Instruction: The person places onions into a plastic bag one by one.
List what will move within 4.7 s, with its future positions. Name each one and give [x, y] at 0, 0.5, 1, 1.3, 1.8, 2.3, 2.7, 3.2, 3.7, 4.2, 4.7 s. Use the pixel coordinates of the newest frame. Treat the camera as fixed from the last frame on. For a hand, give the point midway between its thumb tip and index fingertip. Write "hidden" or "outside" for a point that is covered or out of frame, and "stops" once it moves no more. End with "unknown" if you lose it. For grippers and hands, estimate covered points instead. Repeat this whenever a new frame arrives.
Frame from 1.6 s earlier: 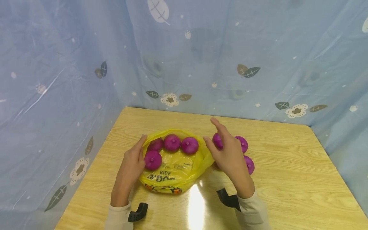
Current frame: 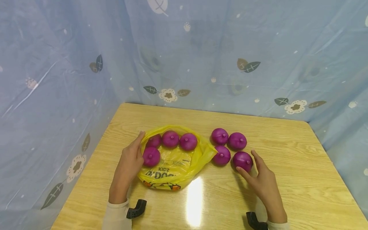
purple onion: [242, 162] [241, 162] [241, 152] [235, 143] [215, 137] [195, 137] [178, 147] [171, 153] [168, 156] stops
right hand: [247, 161] [245, 161] [243, 153] [235, 144] [214, 138] [194, 138] [176, 147] [170, 153] stops

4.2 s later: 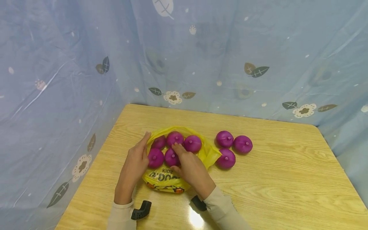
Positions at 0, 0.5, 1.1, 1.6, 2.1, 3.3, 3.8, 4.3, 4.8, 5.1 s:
purple onion: [243, 145] [243, 145] [243, 145] [243, 145] [243, 145] [243, 144] [245, 145] [245, 133] [220, 136] [208, 140]
right hand: [172, 157] [172, 154] [204, 130] [248, 122] [253, 133] [245, 144] [247, 144] [248, 134] [222, 136] [208, 140]

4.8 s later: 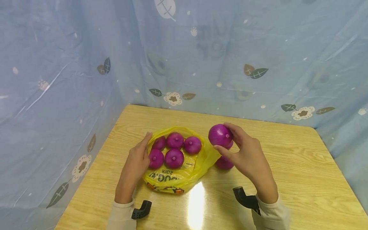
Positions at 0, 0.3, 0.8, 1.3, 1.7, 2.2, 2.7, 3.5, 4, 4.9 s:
purple onion: [220, 137] [208, 140] [193, 151] [190, 155] stops
right hand: [222, 137] [208, 141] [192, 152] [191, 155] [192, 157] [191, 157] [190, 156] [199, 146] [224, 146] [230, 165]

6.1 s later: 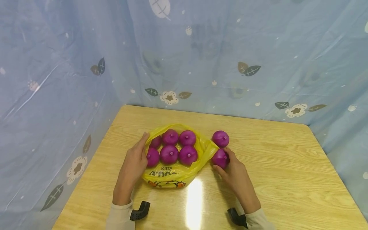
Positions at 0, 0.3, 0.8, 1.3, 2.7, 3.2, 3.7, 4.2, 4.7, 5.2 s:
purple onion: [220, 158] [222, 160] [227, 148] [204, 141] [157, 165] [155, 168] [155, 172] [155, 172] stops
right hand: [221, 158] [223, 159] [228, 149] [203, 143] [156, 167] [154, 170] [155, 174] [154, 174] [163, 155] [202, 128]

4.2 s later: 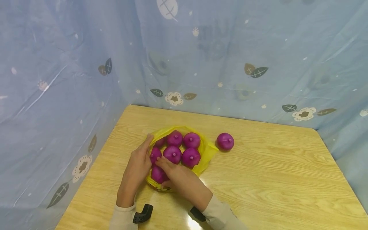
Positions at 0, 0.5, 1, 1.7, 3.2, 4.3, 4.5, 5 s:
purple onion: [225, 142] [225, 142] [225, 142] [225, 142] [224, 142] [226, 135] [224, 132] [211, 135]
right hand: [158, 175] [168, 157] [207, 130] [238, 137] [228, 140] [227, 135] [225, 133] [210, 136]

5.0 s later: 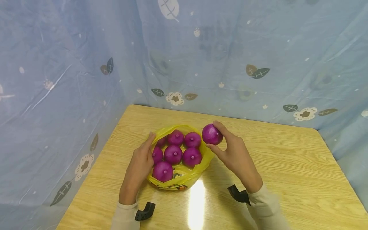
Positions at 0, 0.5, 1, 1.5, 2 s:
purple onion: [212, 135] [198, 149] [184, 162] [180, 169] [179, 171]
right hand: [211, 136] [195, 149] [181, 164] [179, 171] [180, 173]

